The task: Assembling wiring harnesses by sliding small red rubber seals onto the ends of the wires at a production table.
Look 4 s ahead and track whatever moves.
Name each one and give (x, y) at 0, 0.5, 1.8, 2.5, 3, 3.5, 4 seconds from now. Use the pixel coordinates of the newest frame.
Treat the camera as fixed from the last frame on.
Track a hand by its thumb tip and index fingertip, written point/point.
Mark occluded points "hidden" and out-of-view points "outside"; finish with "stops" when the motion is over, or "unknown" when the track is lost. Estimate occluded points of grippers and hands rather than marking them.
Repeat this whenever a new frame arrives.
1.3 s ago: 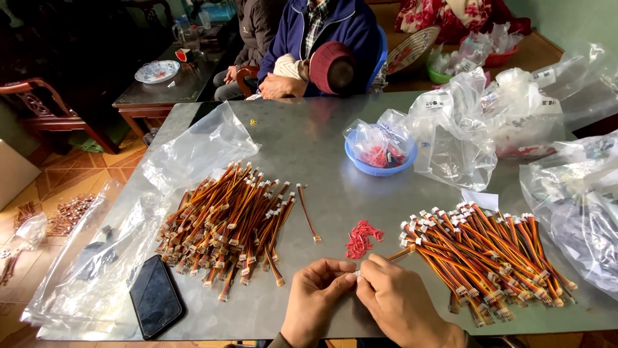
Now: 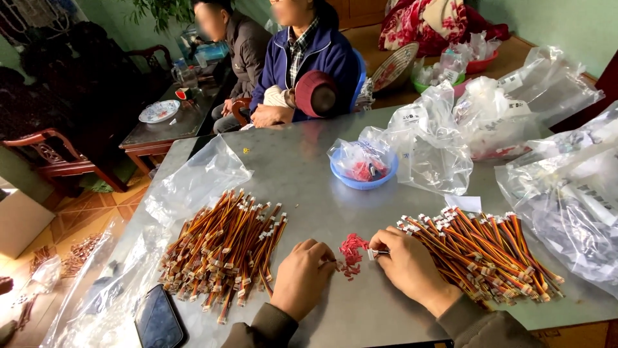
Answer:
orange wire harness with white connectors: (328, 262) (309, 288) (346, 287) (369, 280) (411, 268) (416, 264) (416, 264)
small black tool with white connector tip: (377, 253) (373, 253) (347, 299) (383, 269) (403, 250) (361, 277) (357, 275)
left hand: (333, 265)/(328, 265) (284, 261)/(291, 248) (331, 285)/(333, 279) (336, 288)/(337, 284) (278, 231)/(271, 230) (285, 228)/(281, 223) (263, 215)/(261, 223)
right hand: (385, 257)/(377, 254) (388, 254)/(384, 252) (343, 293)/(327, 283) (350, 286)/(361, 298) (392, 255)/(390, 243) (351, 282)/(350, 280) (364, 269)/(358, 269)

